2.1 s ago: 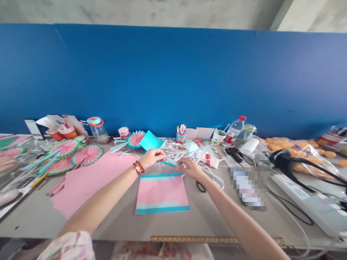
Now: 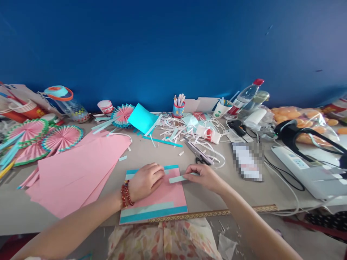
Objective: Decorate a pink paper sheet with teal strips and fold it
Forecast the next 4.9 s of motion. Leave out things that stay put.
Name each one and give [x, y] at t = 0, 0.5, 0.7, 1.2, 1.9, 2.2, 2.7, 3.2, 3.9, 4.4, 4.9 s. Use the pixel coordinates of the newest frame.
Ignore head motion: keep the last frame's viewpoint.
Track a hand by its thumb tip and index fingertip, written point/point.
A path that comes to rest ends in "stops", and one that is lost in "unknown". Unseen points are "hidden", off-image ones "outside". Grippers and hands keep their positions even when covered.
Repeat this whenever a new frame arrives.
short pale blue paper strip: [177, 179] [172, 171] [172, 171] [173, 170] [174, 170] [173, 170] [175, 169] [176, 170] [179, 171] stops
right hand: [184, 175]/[188, 179] [180, 173]/[183, 177] [180, 170]/[184, 175] [180, 168]/[185, 172] [180, 168]/[185, 173] [181, 168]/[184, 173] [185, 168]/[186, 171] [187, 172]/[185, 175] [187, 169]/[187, 172] stops

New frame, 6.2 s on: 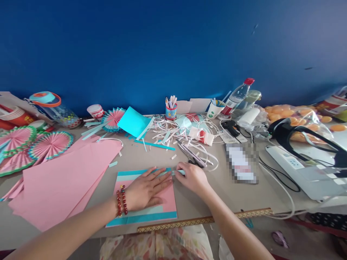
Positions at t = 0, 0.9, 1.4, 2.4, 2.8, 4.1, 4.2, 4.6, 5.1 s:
short pale blue paper strip: [177, 173] [176, 173] [177, 172] [178, 173] [178, 174] [177, 200] [173, 204] [167, 204] [165, 204]
left hand: [163, 202]/[172, 182] [162, 184]/[169, 178] [162, 184]/[169, 178] [161, 183]/[170, 176] [160, 183]/[169, 176] [152, 211]/[159, 207] [151, 220]/[159, 215] [151, 219]/[159, 214] [151, 218]/[159, 212]
right hand: [177, 172]/[178, 172] [177, 173]/[179, 174] [178, 173]/[179, 175] [180, 173]/[180, 177] [180, 174]/[179, 178] [181, 199]/[178, 199] [178, 203]/[174, 202] [173, 203]/[169, 197] [172, 200]/[168, 196]

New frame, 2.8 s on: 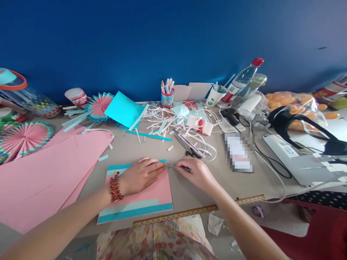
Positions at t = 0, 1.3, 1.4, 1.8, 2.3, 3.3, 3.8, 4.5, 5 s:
short pale blue paper strip: [176, 166] [174, 194] [170, 198] [164, 198] [162, 198] [163, 196] [164, 196] [168, 197] [168, 197]
left hand: [157, 176]/[166, 168] [148, 207]/[156, 201] [148, 216]/[155, 210] [148, 213]/[156, 208] [147, 212]/[156, 206] [148, 211]/[159, 201] stops
right hand: [178, 166]/[176, 171] [179, 192]/[176, 192] [176, 197]/[171, 196] [171, 196]/[166, 190] [170, 193]/[165, 189] [170, 193]/[165, 189] [170, 194]/[165, 189] [175, 194]/[172, 192] [175, 193]/[173, 192]

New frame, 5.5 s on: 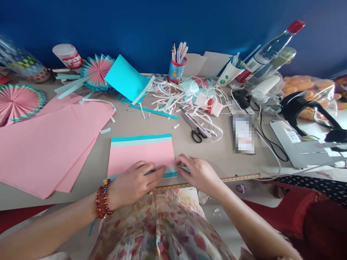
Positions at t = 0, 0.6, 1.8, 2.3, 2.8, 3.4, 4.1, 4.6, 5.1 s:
short pale blue paper strip: [173, 170] [180, 169] [182, 170] [182, 169] [182, 170] [186, 169] [186, 170] [186, 171] [192, 152]
left hand: [151, 180]/[164, 175] [165, 182]/[172, 176] [164, 182]/[172, 178] [163, 183]/[171, 178] [163, 185]/[170, 179] [164, 182]/[171, 178] [163, 183]/[170, 180] [162, 186]/[172, 179] [167, 188]/[176, 177]
right hand: [179, 168]/[178, 166] [180, 170]/[177, 166] [183, 172]/[173, 162] [182, 172]/[171, 162] [182, 174]/[173, 161] [185, 165]/[182, 164] [186, 168]/[184, 168] [191, 169]/[188, 170] [204, 153]/[196, 151]

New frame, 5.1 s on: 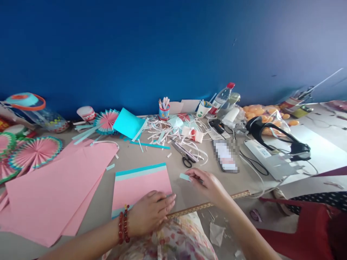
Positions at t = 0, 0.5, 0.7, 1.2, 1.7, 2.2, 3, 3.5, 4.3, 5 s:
pink paper sheet with teal borders: [143, 188] [145, 188] [145, 188] [140, 186] [140, 191] [139, 149] [144, 167] stops
short pale blue paper strip: [185, 177] [178, 143] stops
left hand: [167, 217]/[174, 203] [141, 199]/[152, 191] [128, 188]/[134, 170] [126, 188]/[125, 168] [122, 172]/[124, 168] [115, 161]/[114, 156] [137, 195]/[140, 191] [135, 194]/[138, 193] [133, 195]/[135, 198] [131, 193]/[132, 197]
right hand: [192, 176]/[186, 175] [177, 153]/[172, 147] [164, 180]/[158, 167] [158, 193]/[154, 172] [159, 189]/[155, 172] [163, 186]/[151, 169] [160, 185]/[154, 186] [165, 186]/[164, 189] [164, 187]/[162, 189] [164, 184]/[164, 187]

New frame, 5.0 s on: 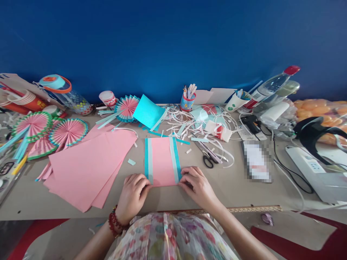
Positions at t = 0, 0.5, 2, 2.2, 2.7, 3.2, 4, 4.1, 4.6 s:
left hand: [149, 184]/[149, 187] [150, 184]/[148, 186] [148, 184]/[145, 186] [148, 184]/[145, 186] [147, 183]/[145, 186] [148, 183]/[145, 186] [147, 183]/[144, 186] [147, 183]/[144, 186] [146, 183]/[144, 178]

